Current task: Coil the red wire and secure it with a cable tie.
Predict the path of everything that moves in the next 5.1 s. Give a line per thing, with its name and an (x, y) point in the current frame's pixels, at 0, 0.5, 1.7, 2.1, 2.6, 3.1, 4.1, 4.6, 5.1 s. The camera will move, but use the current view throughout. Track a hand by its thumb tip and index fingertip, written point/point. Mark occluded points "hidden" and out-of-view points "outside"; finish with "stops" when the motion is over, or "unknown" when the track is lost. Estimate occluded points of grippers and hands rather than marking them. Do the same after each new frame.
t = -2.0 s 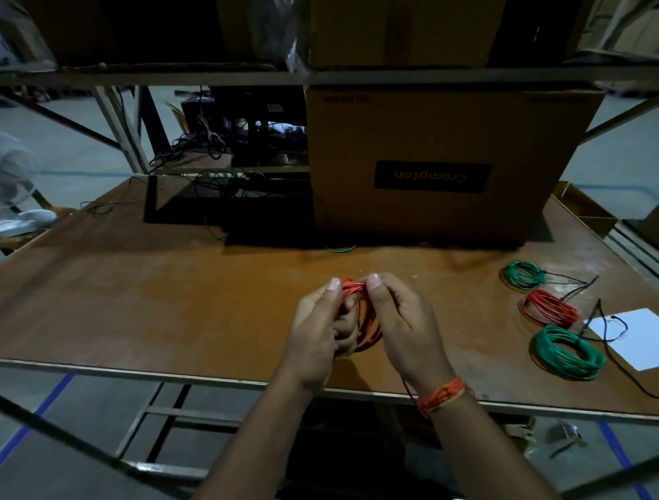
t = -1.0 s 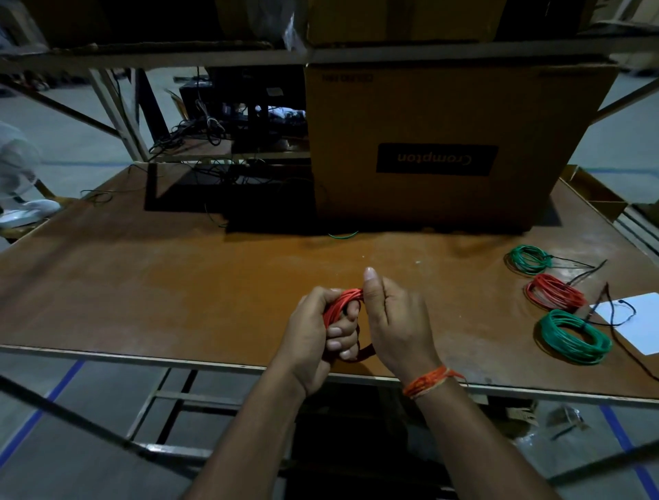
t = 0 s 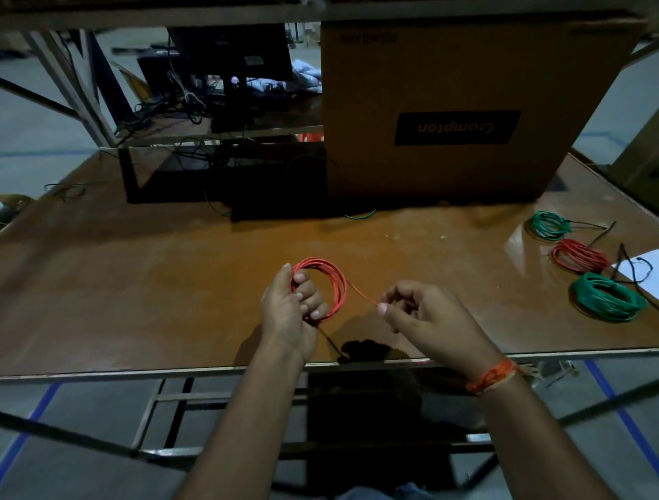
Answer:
red wire coil: (319, 288) (344, 267) (397, 245) (382, 246) (369, 245) (365, 246) (365, 261) (370, 267) (418, 279)
left hand: (291, 263)/(303, 279) (317, 239)/(339, 261) (373, 214)/(385, 235) (366, 216)/(371, 239) (351, 219)/(356, 237) (345, 221)/(352, 238) (350, 238)/(355, 240) (358, 239)/(360, 246) (414, 249)/(410, 256)
right hand: (380, 304)/(383, 311) (360, 322)/(359, 323) (423, 221)/(423, 225) (409, 220)/(406, 214) (392, 238)/(394, 235) (392, 254)/(386, 263) (378, 244)/(376, 232) (385, 254)/(386, 247) (435, 269)/(438, 263)

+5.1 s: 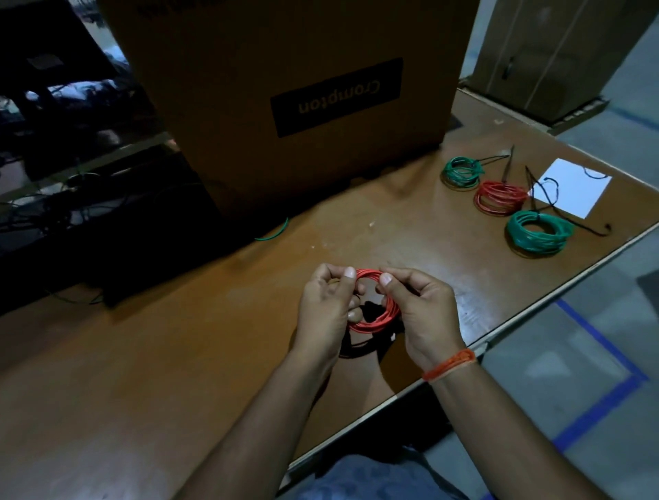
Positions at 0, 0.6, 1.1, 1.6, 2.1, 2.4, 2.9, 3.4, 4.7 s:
red wire coil: (370, 300) (483, 273) (515, 263) (496, 261) (455, 258) (409, 267) (361, 291) (351, 292) (354, 299)
black cable tie: (559, 213) (559, 213) (562, 210) (574, 206) (512, 191) (467, 213) (406, 263) (381, 277) (374, 277)
left hand: (352, 269)/(350, 278) (469, 241)/(462, 242) (500, 235)/(495, 234) (480, 234)/(476, 235) (437, 230)/(434, 233) (388, 242)/(388, 246) (341, 266)/(340, 273) (327, 272)/(335, 278) (336, 280)/(344, 282)
right hand: (383, 279)/(382, 271) (525, 232)/(513, 260) (578, 213)/(578, 210) (586, 204)/(582, 212) (515, 198)/(514, 215) (451, 224)/(455, 226) (373, 278)/(372, 273) (359, 279)/(359, 279) (359, 282)/(360, 282)

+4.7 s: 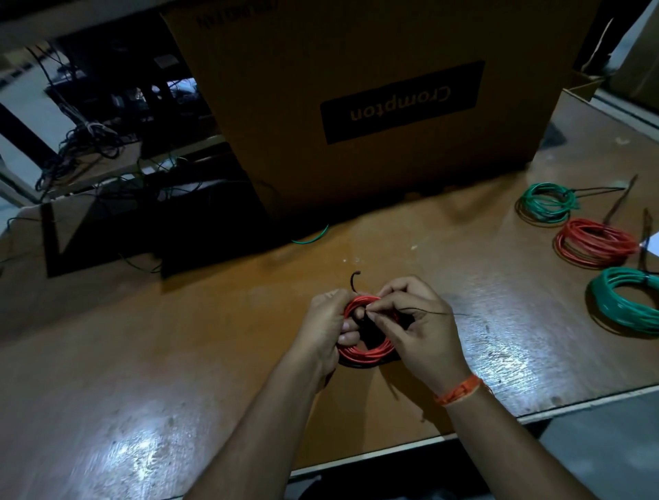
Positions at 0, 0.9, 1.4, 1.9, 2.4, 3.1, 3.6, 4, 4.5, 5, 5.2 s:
red wire coil: (367, 329) (377, 330) (373, 337) (372, 336) (372, 336) (375, 338) stops
black cable tie: (396, 308) (405, 284) (391, 299) (387, 301) (389, 300) (390, 298) (387, 294) stops
left hand: (356, 302)/(361, 307) (362, 287)/(372, 302) (364, 289)/(373, 308) (363, 289)/(376, 305) (363, 288)/(374, 304) (368, 287)/(379, 308) (369, 286)/(378, 307) (369, 286)/(376, 311) (369, 287)/(377, 310) (370, 288)/(374, 312) (370, 286)/(378, 308)
right hand: (374, 312)/(375, 312) (406, 281)/(396, 270) (389, 297)/(390, 305) (385, 297)/(383, 306) (385, 298)/(385, 308) (383, 294)/(384, 295) (384, 284)/(385, 280) (392, 294)/(393, 293) stops

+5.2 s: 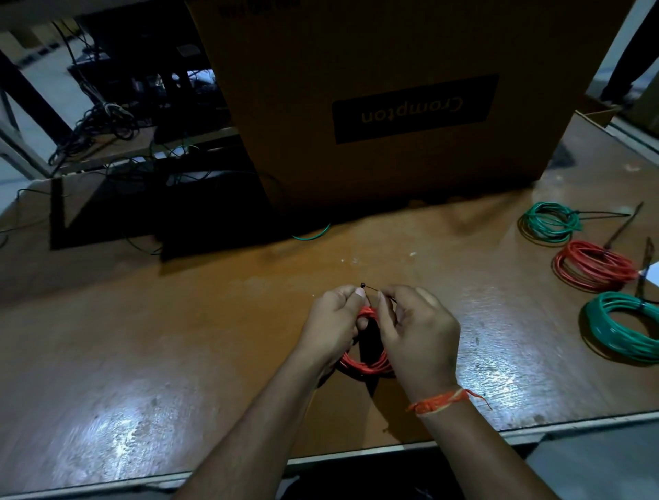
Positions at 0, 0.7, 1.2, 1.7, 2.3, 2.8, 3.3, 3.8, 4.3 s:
black cable tie: (383, 295) (397, 286) (375, 300) (374, 300) (373, 297) (371, 296) (365, 292) (364, 282) (369, 273)
left hand: (364, 287)/(369, 309) (362, 288)/(367, 315) (361, 287)/(362, 315) (363, 287)/(376, 295) (364, 288)/(377, 302) (364, 290)/(376, 307) (361, 287)/(379, 299) (360, 293)/(375, 303) (353, 278)/(356, 314)
right hand: (382, 297)/(385, 296) (401, 279)/(395, 285) (370, 293)/(370, 297) (379, 293)/(378, 292) (371, 288)/(371, 286) (371, 289)/(371, 293) (369, 285)/(368, 293) (367, 247)/(371, 257) (392, 215)/(382, 220)

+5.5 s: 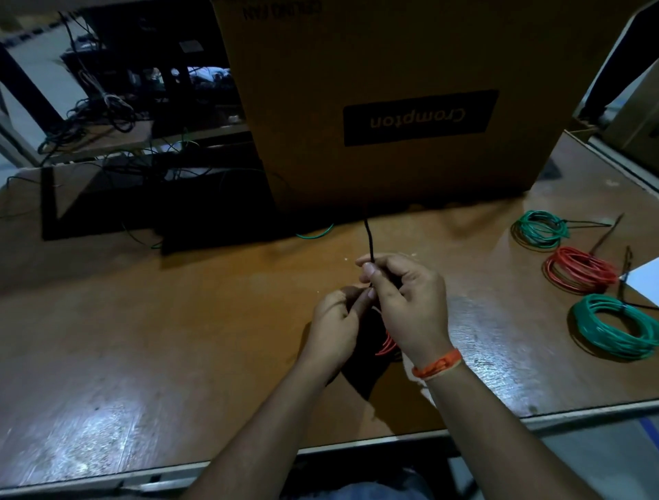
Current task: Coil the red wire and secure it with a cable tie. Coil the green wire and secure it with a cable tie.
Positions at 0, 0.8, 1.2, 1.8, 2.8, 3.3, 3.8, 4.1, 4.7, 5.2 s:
red wire coil: (375, 328) (382, 332) (387, 322) (454, 289) (488, 247) stops
black cable tie: (372, 260) (405, 240) (388, 260) (410, 237) (425, 226) stops
long green wire: (153, 196) (153, 196) (153, 196) (153, 196) (153, 196) (154, 207) (171, 252) (175, 260) (206, 270) (208, 286)
left hand: (373, 285)/(383, 297) (381, 299)/(394, 299) (376, 293)/(386, 297) (442, 261)/(448, 260) (372, 255)/(376, 260) (231, 260)/(235, 261) (171, 261)/(171, 224) (195, 268)/(202, 266) (175, 262)/(168, 243) (192, 313)/(182, 318)
right hand: (370, 266)/(360, 265) (393, 257)/(384, 255) (387, 270)/(380, 263) (479, 271)/(479, 262) (377, 246)/(375, 250) (292, 249)/(284, 239) (307, 304)/(291, 310) (209, 292)/(214, 253) (305, 273)/(289, 280) (339, 264)/(322, 273)

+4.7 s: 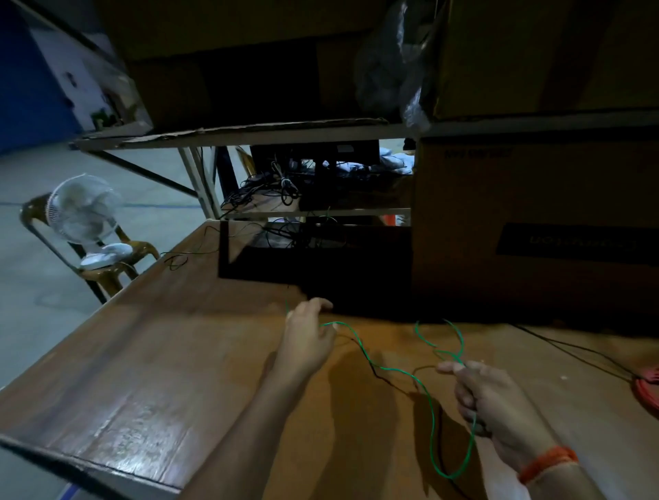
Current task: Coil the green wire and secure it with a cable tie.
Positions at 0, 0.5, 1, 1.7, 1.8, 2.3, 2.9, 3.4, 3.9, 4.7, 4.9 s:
long green wire: (355, 338) (359, 355) (344, 403) (376, 405) (379, 407) (406, 414) (394, 453) outside outside outside outside
left hand: (333, 325)/(329, 307) (340, 375)/(327, 376) (350, 359)/(342, 367) (380, 406)/(353, 404) (355, 390)/(331, 384) (416, 449)/(385, 470) (350, 445)/(337, 420) outside outside/(383, 458) outside outside
right hand: (456, 369)/(438, 370) (494, 369)/(474, 374) (500, 368)/(481, 371) (497, 388)/(481, 395) (501, 391)/(483, 396) (500, 404)/(481, 410) (458, 458)/(434, 461) outside outside outside outside

